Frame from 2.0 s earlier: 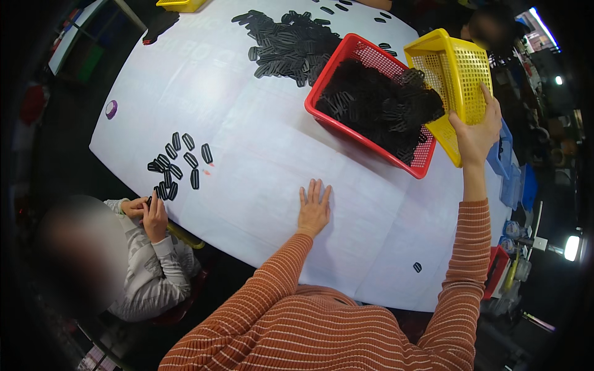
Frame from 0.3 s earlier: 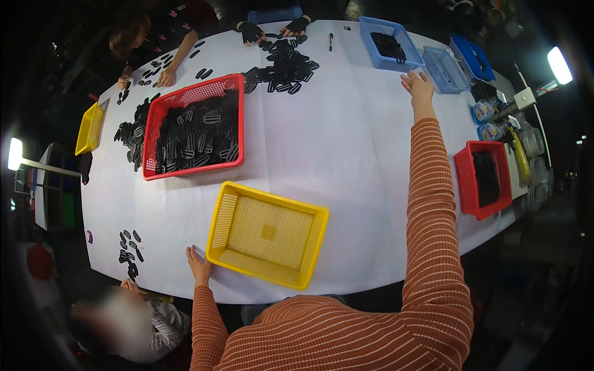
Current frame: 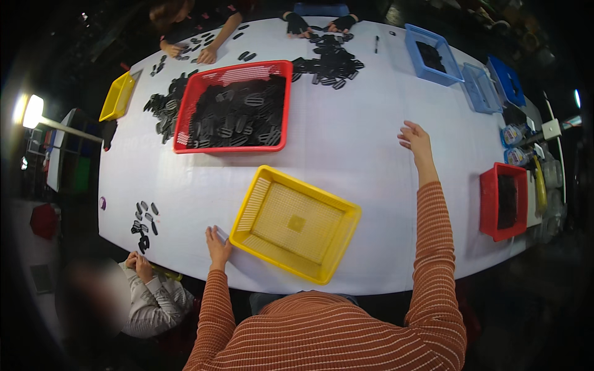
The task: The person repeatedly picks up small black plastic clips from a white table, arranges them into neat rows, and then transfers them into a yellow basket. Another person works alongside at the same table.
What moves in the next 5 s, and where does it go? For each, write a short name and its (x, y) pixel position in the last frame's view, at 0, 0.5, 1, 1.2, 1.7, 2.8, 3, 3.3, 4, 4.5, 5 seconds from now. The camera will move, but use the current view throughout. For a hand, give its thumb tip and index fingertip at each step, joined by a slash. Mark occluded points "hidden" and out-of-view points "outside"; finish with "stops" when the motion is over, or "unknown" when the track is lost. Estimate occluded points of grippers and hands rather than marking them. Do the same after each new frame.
bunch of black plastic clips: (167, 111) (167, 111) (167, 111) (167, 111) (167, 111) (175, 116) (173, 128) (169, 150) (189, 214) (179, 205) (179, 205)
left hand: (226, 240)/(213, 226) (210, 211)/(212, 207) (168, 152)/(165, 147) (168, 136)/(163, 132) (165, 135)/(160, 132) (182, 116)/(179, 110) (183, 128)/(180, 122) (183, 158)/(179, 152) (198, 233)/(191, 222) (217, 98)/(219, 90) (224, 129)/(229, 120)
right hand: (405, 126)/(405, 120) (284, 128)/(281, 122) (191, 73)/(198, 69) (209, 65)/(222, 62) (213, 65)/(225, 60) (188, 100)/(201, 91) (184, 116)/(196, 107) (180, 147)/(188, 136) (206, 223)/(206, 211) (209, 220)/(211, 209) (208, 217)/(210, 208)

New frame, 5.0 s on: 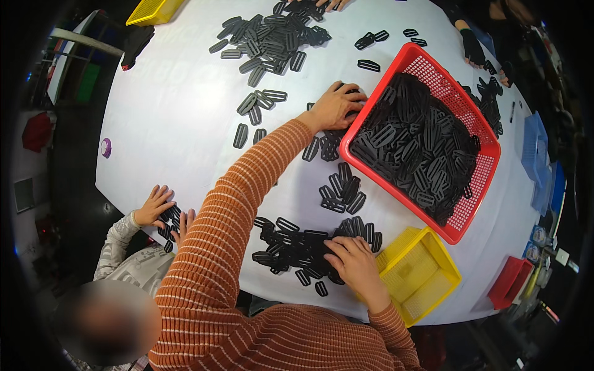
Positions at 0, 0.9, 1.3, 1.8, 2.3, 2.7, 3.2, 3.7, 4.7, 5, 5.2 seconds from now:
yellow plastic basket: (418, 275) (418, 275) (418, 275) (418, 275) (407, 249) (413, 267) (430, 281) (359, 335) (345, 324) stops
large red basket of clips: (420, 141) (421, 144) (425, 152) (422, 241) stops
bunch of black plastic clips: (302, 249) (302, 249) (316, 238) (303, 220) (303, 220) (303, 220) (303, 220) (303, 220) (303, 220) (333, 229) (361, 258)
left hand: (355, 118)/(364, 108) (347, 125)/(355, 109) (322, 180)/(329, 166) (276, 268)/(275, 259) (316, 288)/(314, 281) (326, 296)/(327, 292) (327, 296)/(325, 296) (308, 360)/(316, 341) (315, 273)/(303, 263) (344, 250)/(338, 232) (373, 265)/(373, 249)
right hand: (327, 258)/(328, 243) (403, 193)/(411, 191) (406, 193)/(412, 188) (431, 262)/(450, 253) (439, 289)/(440, 280) (432, 298)/(434, 293) (456, 283)/(463, 266) (384, 350)/(395, 343) (386, 324)/(391, 321) stops

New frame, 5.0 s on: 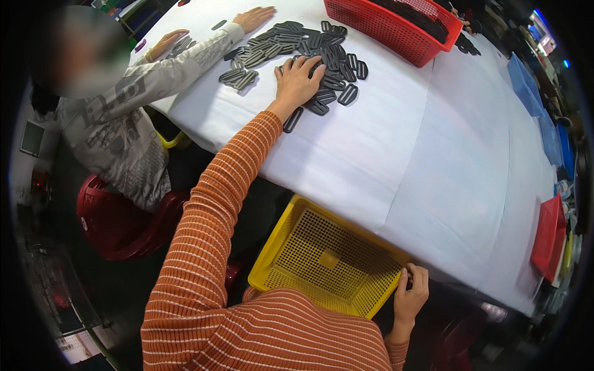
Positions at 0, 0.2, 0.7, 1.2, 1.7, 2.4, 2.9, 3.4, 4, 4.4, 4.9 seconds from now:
bunch of black plastic clips: (316, 67) (346, 96) (421, 161) stops
black plastic clip: (293, 120) (293, 120) (293, 120) (349, 169) (324, 204) stops
black plastic clip: hidden hidden (382, 163) (382, 163) (382, 163) (382, 163) (367, 163) (350, 171) (351, 184) stops
black plastic clip: hidden hidden hidden (408, 201) (408, 201) (408, 201) (407, 194) (403, 215) (396, 205) stops
black plastic clip: hidden hidden (415, 216) (430, 214) (398, 226) stops
black plastic clip: hidden hidden (402, 153) (402, 153) (402, 153) (402, 153) (402, 153) (402, 153) (384, 167) (384, 171) (386, 179)
left hand: (324, 71)/(318, 59) (359, 88)/(355, 75) (376, 142)/(382, 122) (350, 187)/(356, 167) (289, 228)/(298, 210) (305, 205)/(319, 191) (358, 170)/(373, 161) (354, 172)/(368, 161) (358, 169)/(375, 162) (371, 170)/(381, 161) (376, 139)/(376, 122)
right hand: (407, 271)/(410, 267) (406, 271)/(412, 266) (403, 286)/(415, 283) (419, 225)/(431, 212) (400, 269)/(418, 262) (393, 257)/(407, 243) (399, 214)/(411, 204) (414, 219)/(419, 212) (419, 197)/(426, 187) (402, 157)/(402, 149) (441, 212)/(446, 200)

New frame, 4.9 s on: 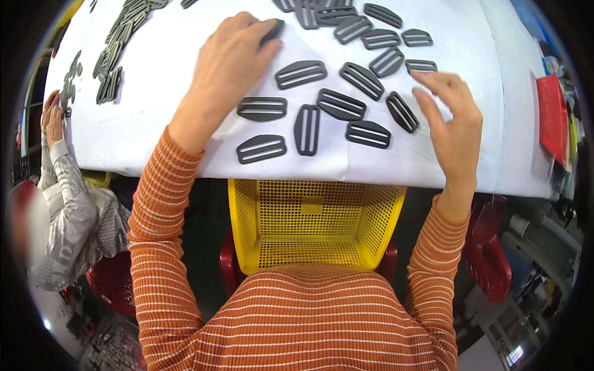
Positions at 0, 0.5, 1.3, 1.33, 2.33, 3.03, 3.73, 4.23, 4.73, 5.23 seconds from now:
black plastic clip: (261, 148) (261, 148) (261, 148) (261, 148) (272, 148) (271, 148) (266, 161) stops
black plastic clip: (307, 130) (307, 130) (307, 130) (307, 130) (307, 130) (307, 130) (326, 140) (316, 146) stops
black plastic clip: (262, 109) (262, 109) (262, 109) (262, 109) (262, 109) (262, 109) (276, 116) (262, 122) stops
black plastic clip: (341, 104) (341, 104) (341, 104) (341, 104) (341, 104) (341, 104) (341, 104) (347, 110) (351, 129) (351, 129)
black plastic clip: (368, 134) (368, 134) (368, 134) (368, 134) (373, 136) (380, 133) hidden hidden (376, 145) (376, 145)
black plastic clip: (301, 74) (301, 74) (301, 74) (301, 74) (301, 74) (301, 74) (301, 74) (301, 74) (318, 88) (298, 85)
black plastic clip: (361, 81) (361, 81) (361, 81) (361, 81) (361, 81) (361, 81) (361, 81) (361, 81) (369, 86) (373, 84)
black plastic clip: (271, 32) (251, 58) (260, 60) (260, 61) (260, 64) (260, 64) (260, 64) (260, 64) (260, 64) (254, 62)
black plastic clip: (402, 111) (407, 115) (415, 127) (415, 127) (415, 127) (415, 127) (415, 127) (415, 130) (415, 133) (416, 135)
black plastic clip: (421, 67) (421, 67) (426, 75) (425, 75) (432, 81) stops
left hand: (273, 40)/(265, 22) (215, 63)/(219, 43) (234, 83)/(245, 59) (233, 85)/(243, 61) (261, 169)/(262, 143) (253, 164)/(258, 142) (265, 130)/(277, 105) (263, 104)/(270, 86) (307, 85)/(315, 69) (244, 72)/(245, 54)
right hand: (411, 91)/(412, 73) (407, 119)/(409, 100) (426, 88)/(426, 70) (425, 89)/(424, 72) (375, 154)/(377, 133) (389, 153)/(396, 134) (325, 161)/(328, 138) (359, 124)/(363, 109) (378, 98)/(383, 92) (425, 133)/(430, 118)

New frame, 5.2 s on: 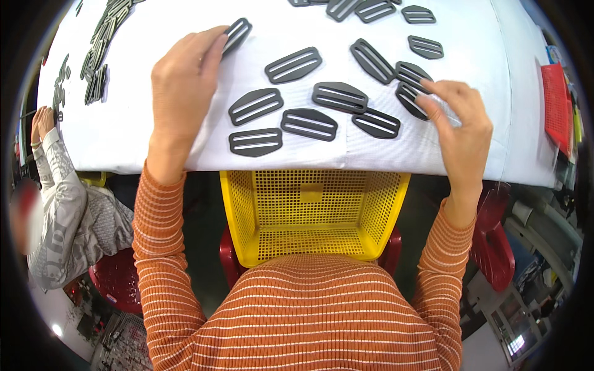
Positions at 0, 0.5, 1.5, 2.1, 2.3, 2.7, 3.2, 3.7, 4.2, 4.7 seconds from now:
black plastic clip: (255, 142) (255, 142) (255, 142) (255, 142) (255, 142) (255, 142) (255, 142) (255, 142) (258, 116) hidden
black plastic clip: (309, 124) (309, 124) (309, 124) (309, 124) (309, 124) (309, 124) (309, 124) (309, 124) (299, 102) hidden
black plastic clip: (255, 106) (255, 106) (255, 106) (255, 106) (255, 106) (255, 106) (255, 106) (255, 106) (237, 87) hidden
black plastic clip: (340, 96) (340, 96) (340, 96) (312, 72) (330, 62) (330, 62) (330, 62) (330, 62) (324, 65) hidden
black plastic clip: (376, 122) (376, 122) (376, 122) (376, 122) (376, 122) (376, 122) (376, 122) (376, 122) (363, 108) hidden
black plastic clip: (293, 65) (293, 65) (293, 65) (293, 65) (293, 65) (293, 65) (293, 65) (293, 65) (283, 54) hidden
black plastic clip: (372, 60) (372, 60) (372, 60) (372, 60) (372, 60) (372, 60) (372, 60) (372, 60) (345, 51) hidden
black plastic clip: (234, 37) (230, 40) (223, 45) (223, 45) (223, 45) (223, 45) (223, 45) (223, 45) (237, 34) hidden
black plastic clip: (413, 101) (406, 104) (406, 104) (406, 104) (406, 104) (406, 104) (406, 104) (406, 104) (375, 88) hidden
black plastic clip: (414, 76) (415, 75) hidden (426, 77) (426, 77) (426, 77) (426, 77) (426, 77) hidden hidden
black plastic clip: (425, 46) (425, 46) (404, 50) (397, 41) (397, 41) (397, 41) (397, 41) (397, 41) (365, 34) hidden
left hand: (226, 49)/(226, 32) (338, 26)/(355, 12) (176, 40)/(180, 17) (194, 99)/(178, 63) (203, 106)/(182, 63) (230, 141)/(191, 58) (229, 162)/(186, 57) (226, 163)/(183, 56) (271, 159)/(254, 30) (284, 253)/(323, 167)
right hand: (424, 99)/(428, 83) (428, 89)/(432, 75) (378, 76)/(392, 46) (333, 88)/(335, 72) (359, 68)/(363, 59) (438, 70)/(445, 49) (427, 79)/(432, 45) (414, 82)/(429, 45) (340, 100)/(348, 32) (329, 240)/(317, 168)

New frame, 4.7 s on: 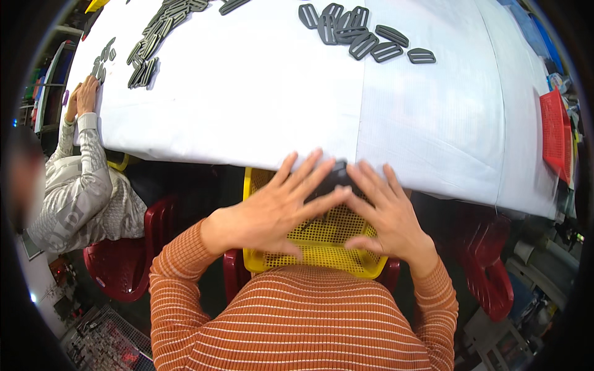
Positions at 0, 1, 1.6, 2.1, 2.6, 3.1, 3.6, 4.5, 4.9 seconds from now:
bunch of black plastic clips: (351, 30) (347, 97) (359, 78) (359, 78) (359, 78) hidden hidden hidden hidden
black plastic clip: hidden (288, 122) (291, 117) (267, 111) (266, 120) (265, 129) (264, 138) stops
black plastic clip: hidden (305, 97) (305, 97) (305, 79) (292, 93) (296, 104) (299, 113) stops
black plastic clip: hidden (330, 116) (330, 115) (334, 122) (337, 129) stops
black plastic clip: hidden hidden (347, 92) (347, 92) (347, 92) (356, 107) (366, 122) stops
black plastic clip: hidden (339, 74) (339, 74) (339, 74) (339, 74) (338, 75) (329, 95) (326, 91) (326, 91)
black plastic clip: hidden (364, 53) (364, 53) (364, 53) (364, 53) (364, 53) (364, 53) (359, 76) (349, 73)
black plastic clip: hidden hidden (388, 68) (388, 68) (388, 68) (388, 68) (393, 85) (415, 89) (415, 92)
left hand: (299, 258)/(345, 186) (293, 149)/(299, 115) (274, 132)/(289, 105) (251, 105)/(252, 88) (269, 113)/(287, 96) (318, 87)/(339, 71) (327, 97)/(330, 88) (344, 83)/(357, 62) (335, 73)/(346, 57)
right hand: (341, 249)/(338, 187) (358, 108)/(348, 90) (326, 135)/(334, 112) (297, 87)/(311, 84) (363, 81)/(369, 65) (374, 130)/(377, 111) (396, 107)/(398, 97) (404, 102)/(402, 91) (391, 105)/(391, 87)

